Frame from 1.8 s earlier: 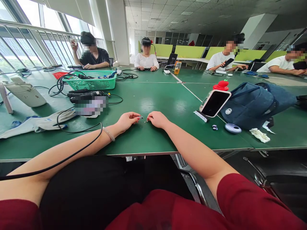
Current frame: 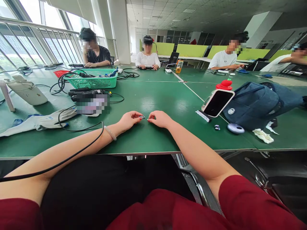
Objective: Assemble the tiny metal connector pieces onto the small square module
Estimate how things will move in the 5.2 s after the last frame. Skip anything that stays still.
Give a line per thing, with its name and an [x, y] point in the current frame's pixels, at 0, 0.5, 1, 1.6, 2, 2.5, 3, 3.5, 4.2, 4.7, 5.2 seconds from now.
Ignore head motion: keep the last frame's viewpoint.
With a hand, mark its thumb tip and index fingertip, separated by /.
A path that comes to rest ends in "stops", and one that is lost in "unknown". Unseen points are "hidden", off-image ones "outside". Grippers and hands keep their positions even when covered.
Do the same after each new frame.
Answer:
left hand: [144, 119]/[142, 116] [144, 120]/[142, 117] [145, 121]/[143, 118] [143, 117]/[142, 115] [143, 117]/[144, 114] [120, 111]/[123, 109] [112, 112]/[114, 112] [114, 109]/[115, 109] [143, 115]/[145, 114] stops
right hand: [149, 120]/[149, 120] [149, 115]/[149, 117] [145, 116]/[143, 118] [144, 117]/[143, 115] [139, 119]/[141, 117] [140, 116]/[142, 116] [144, 117]/[144, 117] [144, 119]/[143, 120] [147, 121]/[148, 118] [144, 121]/[143, 119] [147, 120]/[146, 119]

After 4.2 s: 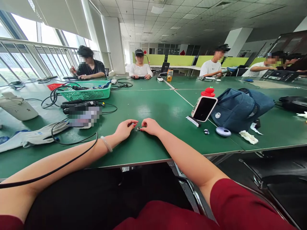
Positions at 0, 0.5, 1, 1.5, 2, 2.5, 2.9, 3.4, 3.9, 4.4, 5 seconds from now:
small square module: [139, 128] [135, 127] [137, 126] [138, 126] [137, 125] [135, 124] [133, 123] [131, 121] [136, 118] stops
left hand: [135, 125]/[138, 123] [134, 126]/[135, 126] [136, 126]/[137, 125] [136, 125]/[137, 125] [134, 124]/[136, 124] [132, 120]/[133, 123] [130, 118]/[133, 122] [132, 118]/[133, 119] [136, 120]/[139, 115] [137, 121]/[141, 117] [136, 121]/[141, 117]
right hand: [140, 130]/[141, 127] [137, 130]/[136, 128] [140, 129]/[139, 128] [142, 128]/[140, 126] [138, 126]/[138, 125] [136, 125]/[136, 124] [137, 126]/[137, 124] [138, 124]/[138, 125] [139, 116]/[141, 115] [140, 119]/[138, 114] [140, 119]/[137, 113]

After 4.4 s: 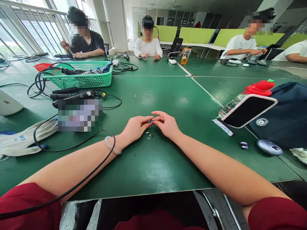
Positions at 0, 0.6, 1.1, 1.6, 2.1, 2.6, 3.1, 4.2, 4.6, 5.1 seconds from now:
right hand: [153, 122]/[151, 114] [154, 122]/[149, 113] [155, 122]/[149, 113] [154, 123]/[150, 113] [154, 123]/[150, 114] [154, 123]/[152, 116] [154, 123]/[152, 117] [154, 122]/[154, 124] [154, 122]/[155, 124] [154, 124]/[152, 126]

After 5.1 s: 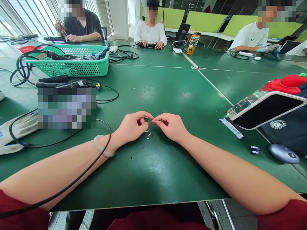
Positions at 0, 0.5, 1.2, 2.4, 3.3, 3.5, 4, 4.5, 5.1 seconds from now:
small square module: [146, 118] [146, 111] [152, 118] [143, 122] [146, 123] [147, 123] [147, 124] [149, 126] [147, 123]
left hand: [147, 125]/[152, 120] [142, 116]/[142, 107] [143, 121]/[148, 105] [145, 124]/[146, 121] [147, 126]/[146, 120] [145, 125]/[146, 119] [146, 125]/[147, 123] [149, 126]/[149, 127] [145, 123]/[147, 124]
right hand: [154, 122]/[153, 124] [154, 119]/[151, 118] [154, 118]/[150, 109] [152, 135]/[151, 135] [157, 130]/[154, 133] [154, 132]/[153, 133] [153, 127]/[153, 130] [153, 124]/[153, 127] [148, 130]/[149, 132]

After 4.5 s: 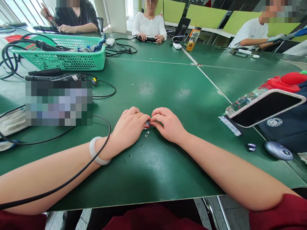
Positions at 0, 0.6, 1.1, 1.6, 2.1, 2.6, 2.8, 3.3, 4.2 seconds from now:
left hand: [147, 123]/[147, 124] [143, 120]/[145, 121] [145, 122]/[146, 125] [147, 122]/[147, 122] [146, 122]/[146, 122] [150, 123]/[150, 119] stops
right hand: [152, 121]/[151, 124] [146, 127]/[147, 129] [150, 122]/[149, 124] [156, 120]/[152, 122] [154, 126]/[152, 128] [155, 120]/[153, 122] [155, 119]/[154, 120] [155, 120]/[154, 120] [146, 141]/[147, 139]

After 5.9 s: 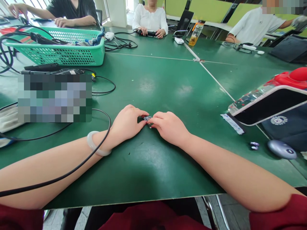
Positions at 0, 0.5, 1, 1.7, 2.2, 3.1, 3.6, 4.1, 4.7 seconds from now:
rectangular metal clip: [150, 126] [149, 129] [149, 127] [151, 120] [150, 117] hidden hidden hidden hidden
left hand: [147, 120]/[150, 117] [146, 119]/[149, 116] [146, 119]/[149, 116] [150, 123]/[152, 119] [148, 119]/[152, 115] [128, 108]/[133, 103] [106, 108]/[107, 104] [105, 102]/[110, 102] [142, 113]/[144, 113]
right hand: [152, 123]/[147, 124] [152, 125]/[153, 130] [152, 126]/[153, 129] [154, 119]/[153, 121] [153, 120]/[151, 117] [148, 117]/[153, 120] [156, 115]/[156, 119] [154, 115]/[155, 118] [150, 123]/[150, 116]

